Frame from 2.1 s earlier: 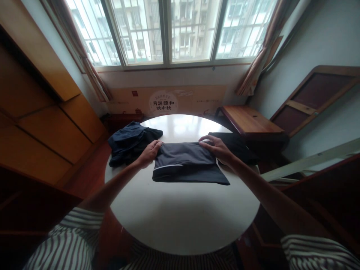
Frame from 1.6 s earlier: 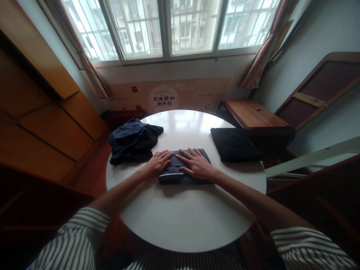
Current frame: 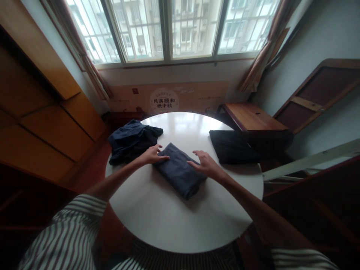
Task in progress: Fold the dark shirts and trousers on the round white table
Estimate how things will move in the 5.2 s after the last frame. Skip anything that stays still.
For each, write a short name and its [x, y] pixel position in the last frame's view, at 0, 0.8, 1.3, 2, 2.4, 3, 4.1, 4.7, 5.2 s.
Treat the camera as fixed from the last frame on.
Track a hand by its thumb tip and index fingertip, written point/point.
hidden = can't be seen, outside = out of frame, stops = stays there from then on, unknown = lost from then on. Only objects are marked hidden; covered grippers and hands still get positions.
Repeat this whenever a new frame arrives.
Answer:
folded grey trousers: [180, 170] [225, 140] [240, 144] [236, 145] stops
navy short-sleeved button-up shirt: [129, 137] [129, 137] [129, 137] [129, 137] [129, 137] [129, 137] [136, 131] [185, 157] [169, 147]
left hand: [168, 157]/[163, 151] [213, 126]/[216, 117] [235, 150]/[232, 140] [240, 165]/[240, 154] [225, 139]/[228, 136] [229, 143]/[229, 137] [147, 118]/[145, 116] [183, 149]/[185, 156] unknown
right hand: [187, 163]/[189, 156] [224, 140]/[221, 131] [238, 134]/[238, 134] [210, 129]/[207, 127] [230, 140]/[229, 134] [231, 136]/[229, 131] [191, 150]/[188, 151] [192, 152]/[193, 145] [204, 141]/[203, 145]

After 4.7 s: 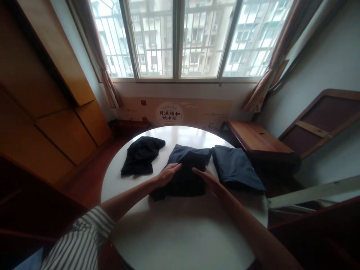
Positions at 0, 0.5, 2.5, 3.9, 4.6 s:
navy short-sleeved button-up shirt: [184, 173] [169, 161] [165, 182] [168, 162] [166, 164]
right hand: [192, 169]/[194, 161] [205, 158]/[204, 162] [209, 175]/[201, 161] [179, 174]/[186, 175] [184, 174]/[181, 176]

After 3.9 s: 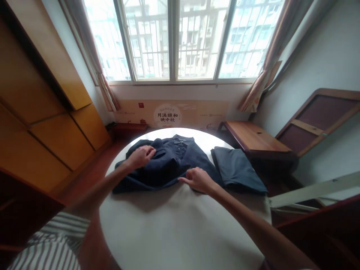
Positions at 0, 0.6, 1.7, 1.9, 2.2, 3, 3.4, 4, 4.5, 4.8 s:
navy short-sleeved button-up shirt: [168, 165] [166, 167] [169, 197] [176, 198] [177, 199] [181, 185] [182, 182] [178, 193] stops
left hand: [159, 158]/[157, 157] [161, 201]/[158, 204] [142, 135]/[141, 134] [143, 138]/[143, 137] [176, 165]/[176, 158] [181, 150]/[181, 146] [148, 222]/[157, 211] unknown
right hand: [180, 178]/[187, 178] [185, 178]/[182, 180] [215, 231]/[210, 240] [223, 206]/[218, 210] unknown

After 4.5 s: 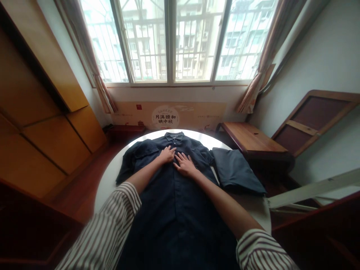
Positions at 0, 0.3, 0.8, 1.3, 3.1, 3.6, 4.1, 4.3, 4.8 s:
navy short-sleeved button-up shirt: [174, 197] [174, 197] [178, 190] hidden [177, 185] [178, 186] [178, 190] [177, 191] [179, 187]
right hand: [174, 163]/[175, 155] [177, 157]/[177, 152] [202, 145]/[203, 145] unknown

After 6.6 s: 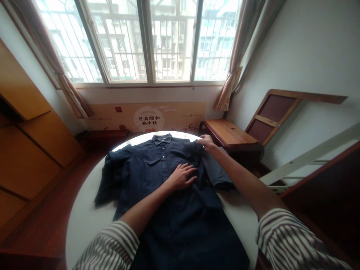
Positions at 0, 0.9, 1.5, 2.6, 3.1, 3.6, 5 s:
left hand: [196, 178]/[197, 169] [193, 173]/[197, 169] [189, 170]/[192, 164] [196, 180]/[193, 167] unknown
right hand: [195, 142]/[196, 138] [204, 148]/[204, 148] [221, 212]/[226, 221] [189, 142]/[191, 140] [193, 141]/[197, 140] [200, 145]/[204, 145] unknown

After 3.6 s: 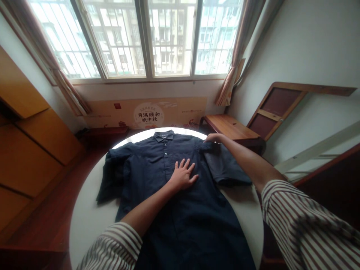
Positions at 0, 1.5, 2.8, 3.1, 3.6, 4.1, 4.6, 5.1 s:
navy short-sleeved button-up shirt: [171, 192] hidden [172, 192] [172, 192] [172, 192] [171, 191] [173, 193] [172, 202]

